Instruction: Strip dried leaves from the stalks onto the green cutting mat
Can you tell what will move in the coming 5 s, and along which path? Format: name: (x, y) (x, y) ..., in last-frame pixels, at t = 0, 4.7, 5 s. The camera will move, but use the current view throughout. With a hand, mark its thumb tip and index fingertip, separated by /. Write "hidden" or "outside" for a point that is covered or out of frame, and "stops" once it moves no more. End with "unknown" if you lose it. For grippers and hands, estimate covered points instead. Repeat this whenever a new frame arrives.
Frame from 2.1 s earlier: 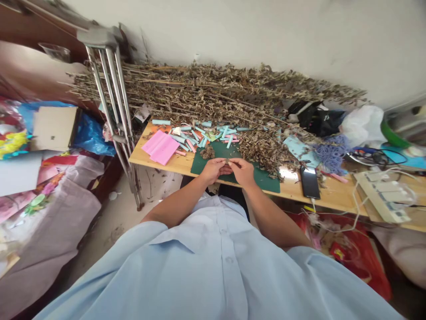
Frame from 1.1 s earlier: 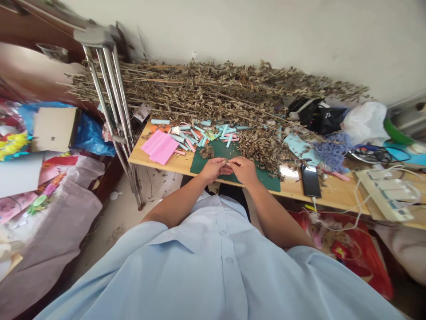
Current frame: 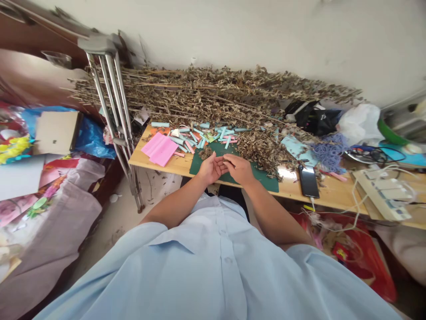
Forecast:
right hand: (226, 163)/(221, 157) (211, 157)/(213, 139) (238, 153)/(234, 143)

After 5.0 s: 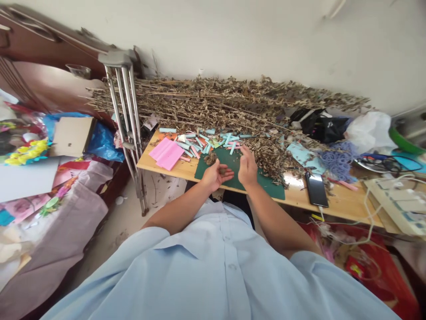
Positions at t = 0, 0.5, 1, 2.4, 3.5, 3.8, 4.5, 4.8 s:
left hand: (218, 160)/(226, 166) (209, 160)/(210, 156) (207, 158)/(209, 154) (208, 160)/(211, 157) (217, 171)/(220, 169) (216, 170)/(218, 172) (215, 169)/(216, 170) (209, 159)/(208, 154)
right hand: (243, 159)/(239, 148) (248, 174)/(245, 167) (249, 174)/(245, 168) (248, 174)/(245, 169) (217, 161)/(216, 157) (214, 161)/(214, 158) (214, 161)/(214, 157) (222, 161)/(221, 158)

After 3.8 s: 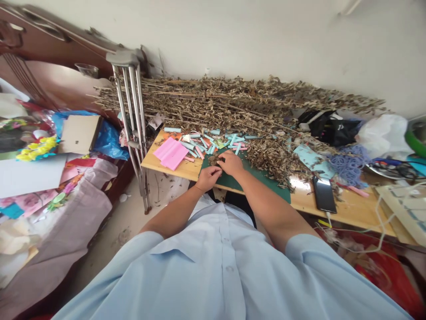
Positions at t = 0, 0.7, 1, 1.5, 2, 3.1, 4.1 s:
small wad of dried leaves: hidden hidden hidden hidden (215, 162) (233, 170) (233, 174)
left hand: (221, 172)/(222, 174) (219, 171)/(220, 172) (213, 160)/(212, 155) (213, 158)/(212, 157) (217, 163)/(215, 161) (234, 170)/(232, 166) (233, 174)/(235, 171)
right hand: (219, 162)/(218, 159) (218, 162)/(218, 158) (226, 162)/(225, 159) (242, 178)/(239, 176) (240, 166)/(239, 162) (236, 170)/(235, 166) (235, 173)/(233, 173)

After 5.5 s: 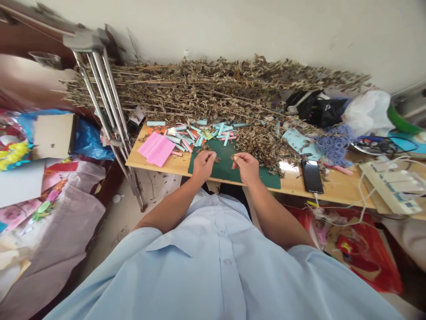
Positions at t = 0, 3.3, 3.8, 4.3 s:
right hand: (234, 157)/(234, 157) (204, 164)/(204, 139) unknown

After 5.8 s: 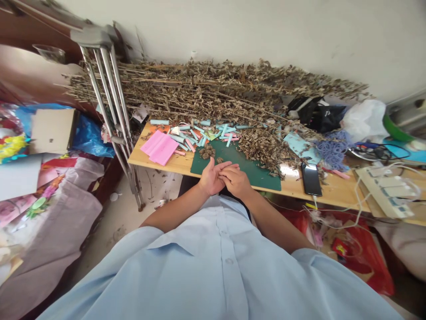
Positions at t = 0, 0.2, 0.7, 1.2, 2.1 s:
left hand: (214, 157)/(232, 161) (214, 158)/(231, 161) (210, 159)/(225, 166) (201, 160)/(215, 166) (220, 163)/(220, 161)
right hand: (222, 175)/(217, 174) (221, 176)/(216, 175) (232, 158)/(229, 156) (237, 157)/(233, 154) (225, 161)/(221, 160)

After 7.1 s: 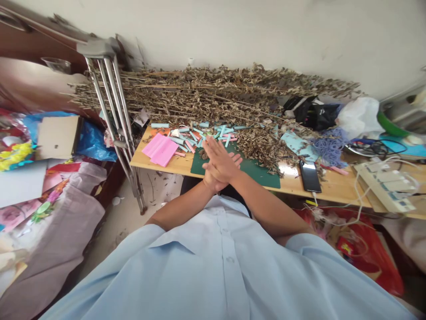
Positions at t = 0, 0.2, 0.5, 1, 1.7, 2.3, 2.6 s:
left hand: (215, 154)/(235, 150) (210, 151)/(233, 151) (206, 150)/(229, 150) (208, 152)/(229, 152) (213, 158)/(214, 162) (215, 163)/(215, 161) (220, 164)/(221, 161)
right hand: (202, 169)/(201, 144) (229, 145)/(224, 129) (222, 166)/(219, 163) (221, 171)/(217, 169) (232, 156)/(231, 157) (229, 160)/(225, 158) (224, 162)/(220, 162)

